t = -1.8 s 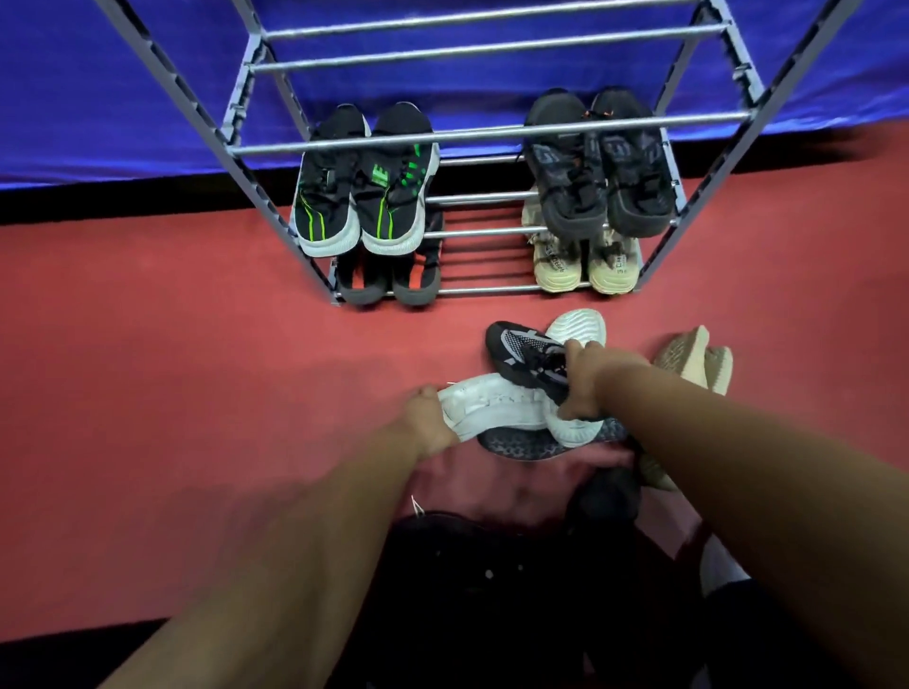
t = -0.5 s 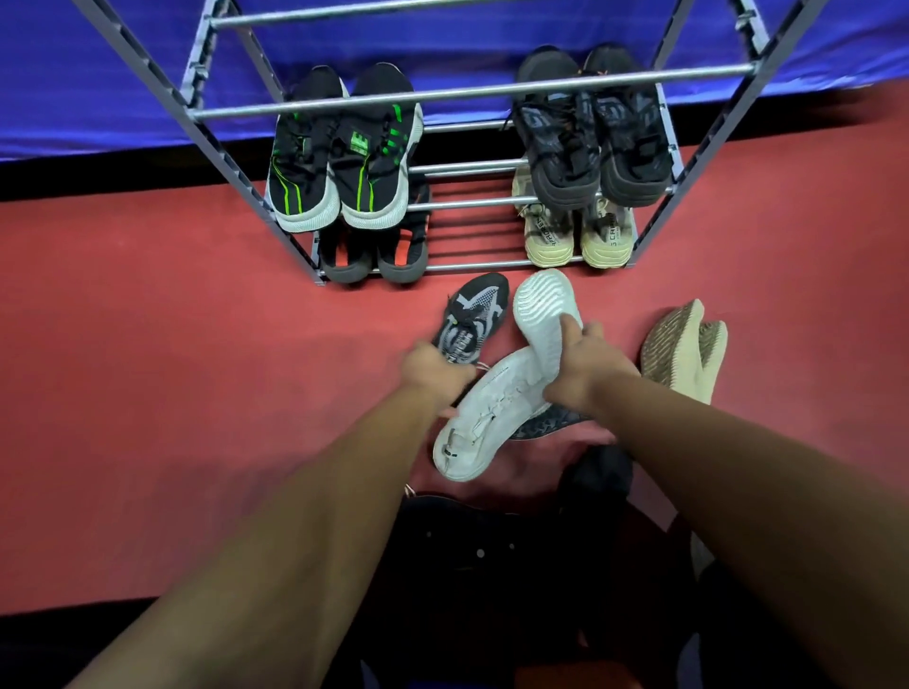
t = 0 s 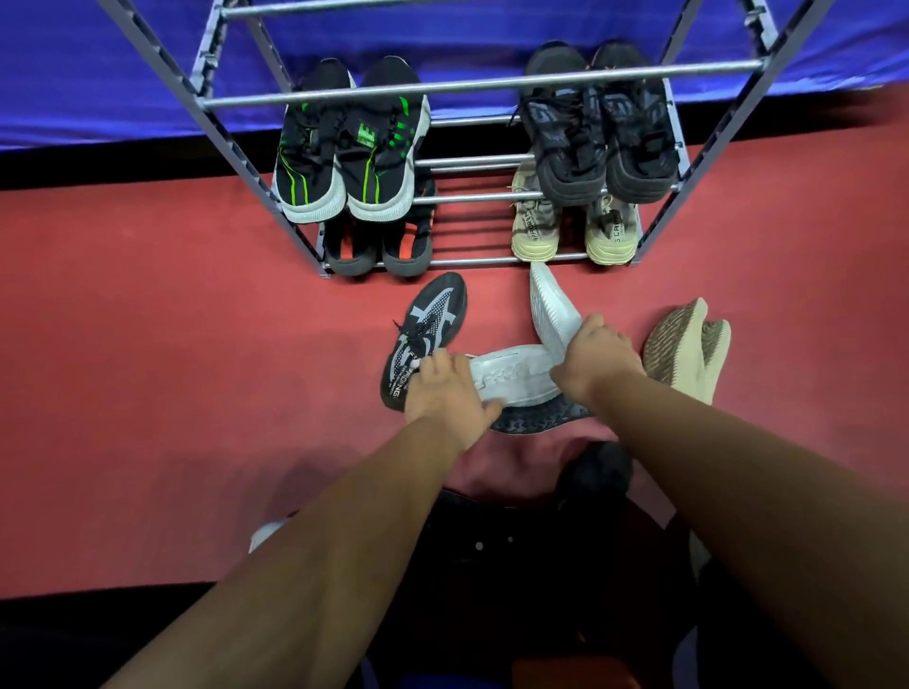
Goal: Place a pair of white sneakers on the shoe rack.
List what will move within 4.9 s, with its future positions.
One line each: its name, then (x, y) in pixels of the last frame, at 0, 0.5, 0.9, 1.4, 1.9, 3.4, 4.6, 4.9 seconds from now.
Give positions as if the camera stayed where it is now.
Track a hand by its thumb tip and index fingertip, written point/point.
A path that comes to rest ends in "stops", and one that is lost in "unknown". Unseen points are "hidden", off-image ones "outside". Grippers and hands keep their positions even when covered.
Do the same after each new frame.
white leather sneaker: (508, 378) (488, 399) (491, 402) (465, 372) (475, 369) (221, 22) outside outside
white leather sneaker: (554, 318) (524, 353) (521, 348) (574, 327) (550, 357) (464, 22) outside (371, 2)
left hand: (499, 395)/(454, 358) (482, 444)/(447, 391) (485, 467)/(450, 406) (464, 441)/(421, 396) (484, 440)/(432, 391) (233, 84)/(180, 101) (294, 68)/(206, 26) (277, 82)/(207, 52)
right hand: (561, 369)/(587, 340) (557, 437)/(571, 385) (550, 424)/(574, 365) (574, 386)/(622, 352) (545, 413)/(593, 375) (493, 4)/(557, 29) (326, 82)/(386, 16) (308, 72)/(368, 27)

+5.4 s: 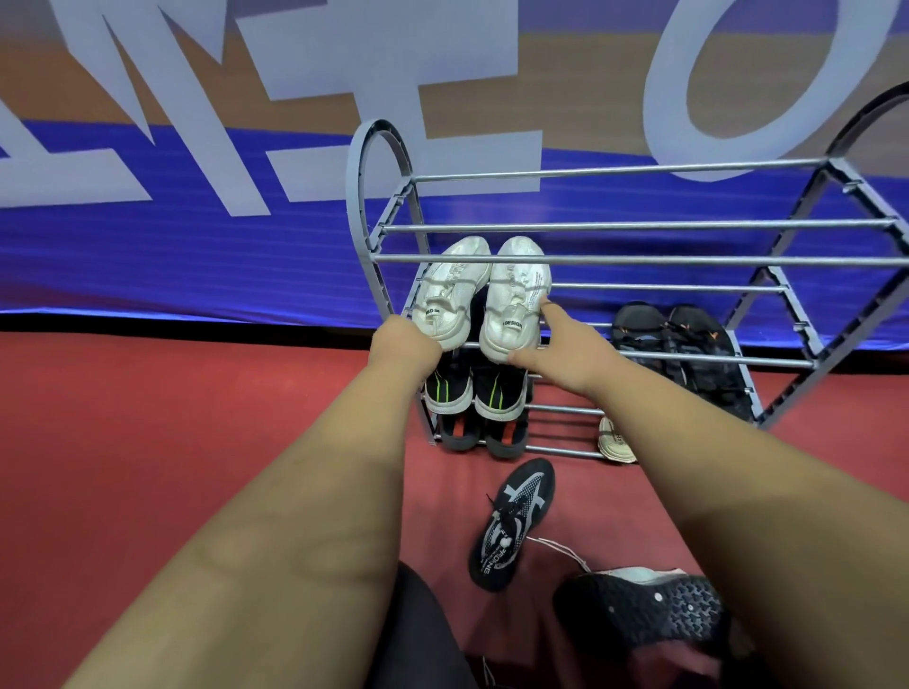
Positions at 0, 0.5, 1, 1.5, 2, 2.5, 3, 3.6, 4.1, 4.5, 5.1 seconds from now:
white knit sneaker with dark sole: (642, 608) (642, 608) (637, 610) (637, 626) (615, 568) (598, 588) (653, 553) (652, 553) (612, 536) stops
white knit sneaker with dark sole: outside outside outside outside outside outside (580, 569) (524, 583) (527, 569) (523, 563) (517, 568)
left hand: (422, 353)/(412, 345) (515, 459)/(495, 471) outside/(499, 679) (544, 672)/(545, 658) (565, 596)/(546, 561) outside (530, 562)/(556, 555) (516, 591)/(502, 598) (560, 611)/(488, 586) (570, 606)/(481, 581) (548, 616)/(500, 593)
right hand: (508, 354)/(535, 309) (583, 399)/(588, 383) (626, 641)/(624, 611) (666, 623)/(656, 591) (623, 608)/(655, 573) (636, 635)/(641, 581) (655, 595)/(677, 605) (624, 616)/(668, 583) (620, 606)/(653, 558) (608, 608)/(646, 564) (607, 576)/(632, 578)

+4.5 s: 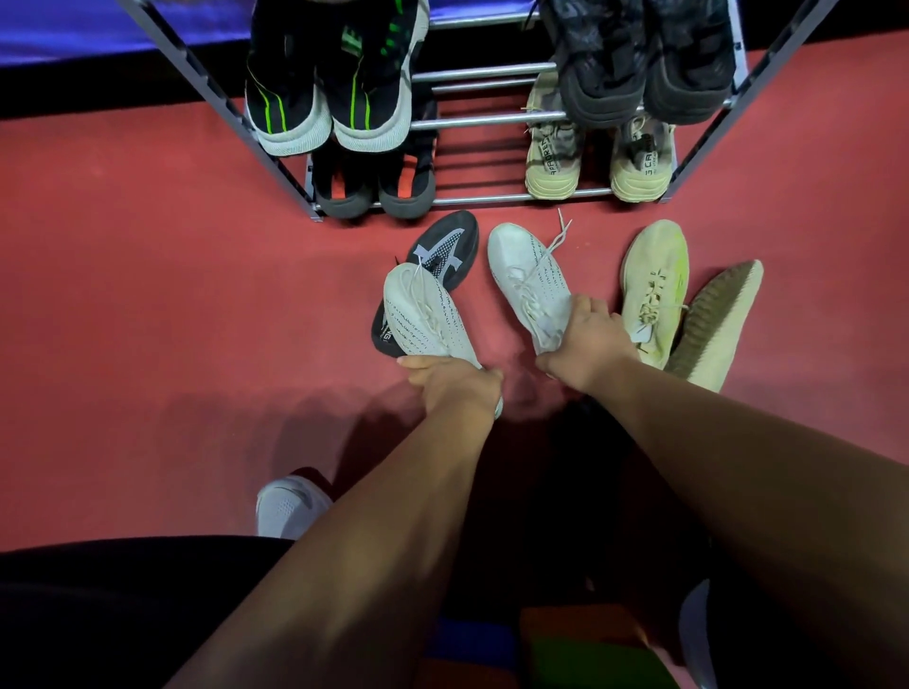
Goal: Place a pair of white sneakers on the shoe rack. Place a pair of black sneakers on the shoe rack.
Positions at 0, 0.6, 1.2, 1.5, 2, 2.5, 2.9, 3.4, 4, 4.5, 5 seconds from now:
white knit sneaker with dark sole: (533, 288) (535, 287) (603, 200) hidden outside outside outside outside outside outside outside
white knit sneaker with dark sole: (436, 332) (422, 337) (322, 197) outside outside outside outside outside outside outside outside
black sneaker with gray pattern: (579, 457) (579, 457) (579, 457) (579, 457) (579, 457) (579, 457) (579, 457) (579, 457) (579, 457) (579, 457) (605, 454)
left hand: (494, 365)/(393, 359) (464, 380)/(413, 367) (348, 251)/(291, 246) outside outside outside outside outside outside (568, 225)/(545, 229) (585, 479)/(559, 440)
right hand: (534, 359)/(577, 309) (530, 328)/(560, 325) (617, 209)/(714, 232) outside outside outside outside outside outside (703, 164)/(720, 172) (610, 418)/(626, 418)

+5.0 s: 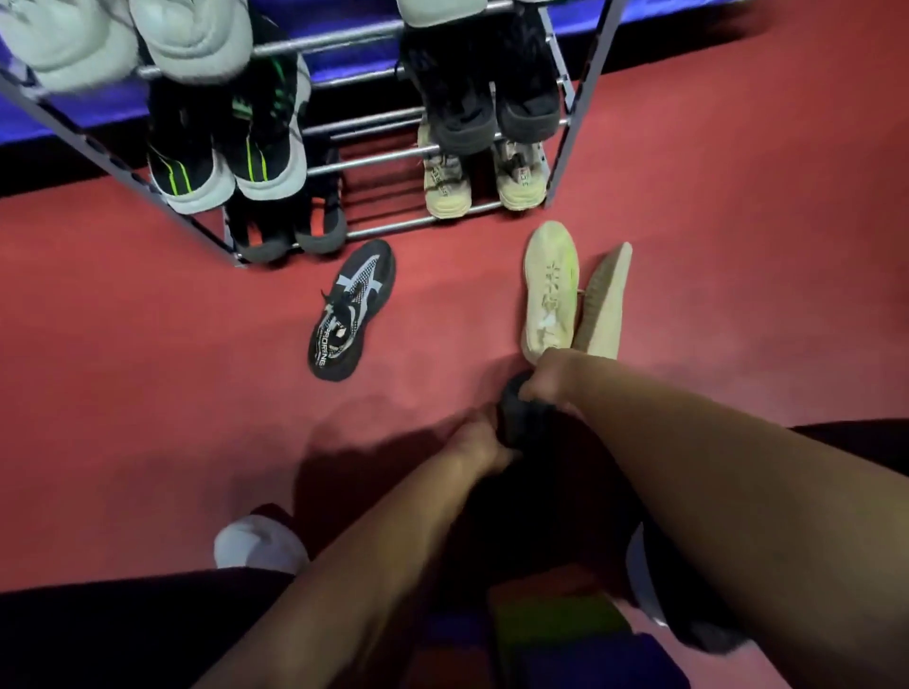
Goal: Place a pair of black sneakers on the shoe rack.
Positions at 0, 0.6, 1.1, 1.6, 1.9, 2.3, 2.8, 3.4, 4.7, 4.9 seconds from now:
black sneaker with gray pattern: (351, 308) (351, 308) (355, 297) (362, 297) (361, 296) (358, 301) (269, 253) outside outside outside
black sneaker with gray pattern: (523, 423) (456, 274) (466, 281) (465, 278) (466, 276) (455, 281) (402, 191) outside outside outside
left hand: (520, 454)/(496, 426) (418, 313)/(406, 287) (353, 359)/(314, 336) (399, 354)/(331, 332) (392, 348)/(324, 323) (381, 346)/(357, 336) (248, 313)/(222, 301) unknown
right hand: (527, 394)/(543, 392) (464, 267)/(512, 273) (466, 342)/(488, 306) (434, 326)/(492, 266) (450, 328)/(483, 264) (436, 314)/(482, 256) (398, 211)/(428, 203) outside outside outside

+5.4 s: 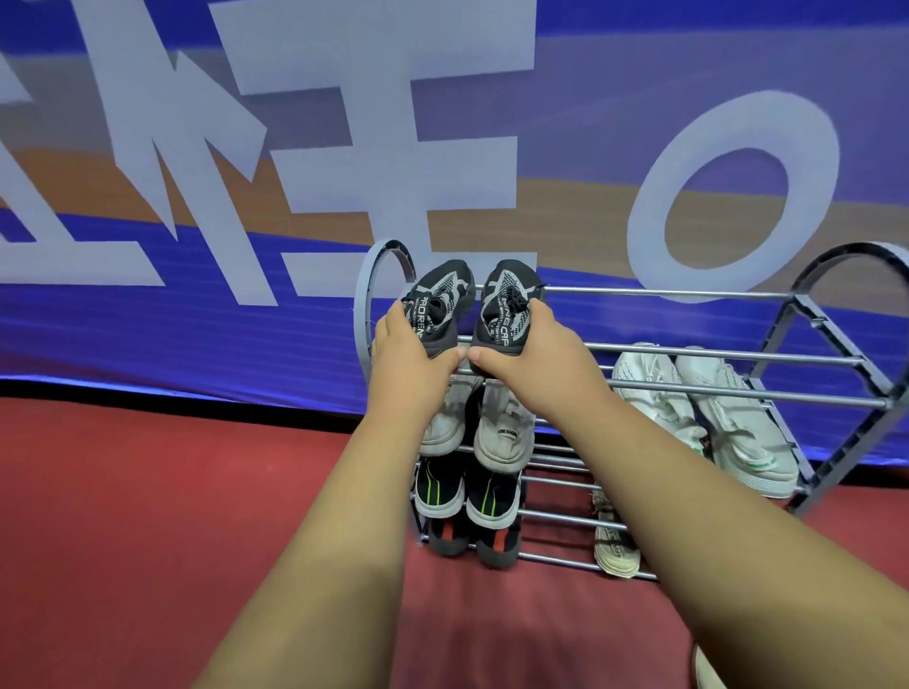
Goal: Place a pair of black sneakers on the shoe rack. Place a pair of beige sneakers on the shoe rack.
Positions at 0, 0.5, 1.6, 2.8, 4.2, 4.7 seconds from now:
beige knit sneaker: (706, 671) (706, 671) (706, 671) (706, 671) (706, 678) (742, 606)
beige knit sneaker: hidden hidden outside outside (622, 663) (623, 600)
left hand: (467, 348)/(410, 306) (451, 368)/(403, 310) outside outside outside (623, 594)/(600, 604)
right hand: (465, 347)/(513, 322) (463, 366)/(499, 319) outside outside (699, 685)/outside (758, 617)/(852, 674)

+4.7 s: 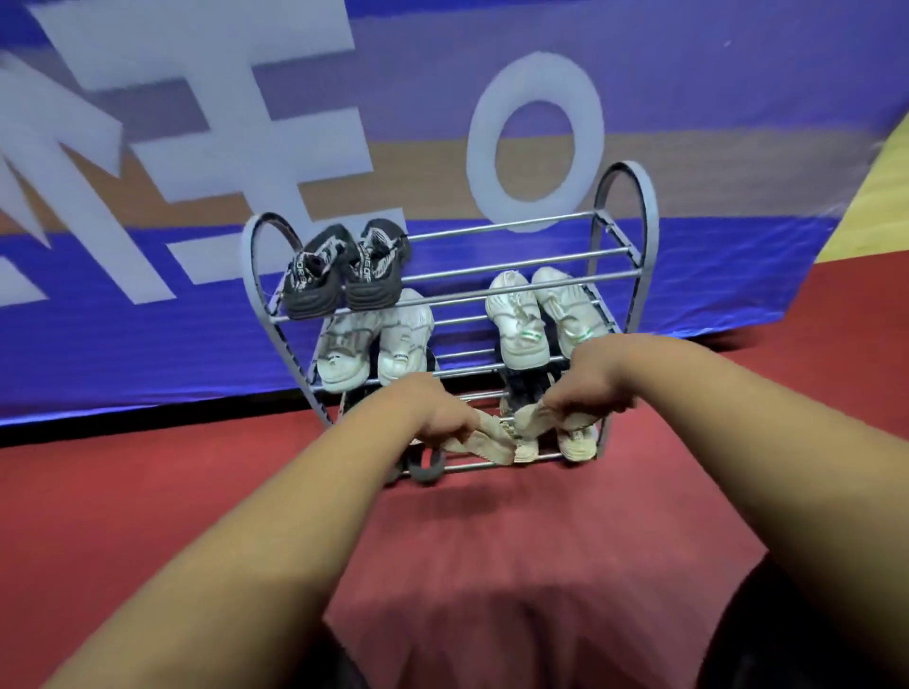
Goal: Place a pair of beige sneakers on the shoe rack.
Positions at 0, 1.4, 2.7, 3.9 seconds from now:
beige knit sneaker: (551, 418) (573, 209) (581, 224) (583, 229)
beige knit sneaker: (477, 435) (478, 214) (525, 233) (527, 239)
left hand: (471, 426)/(453, 432) (496, 242)/(451, 234) (561, 262)/(513, 250) (547, 278)/(507, 243)
right hand: (547, 412)/(588, 421) (574, 237)/(584, 227) (576, 257)/(592, 243) (591, 273)/(593, 247)

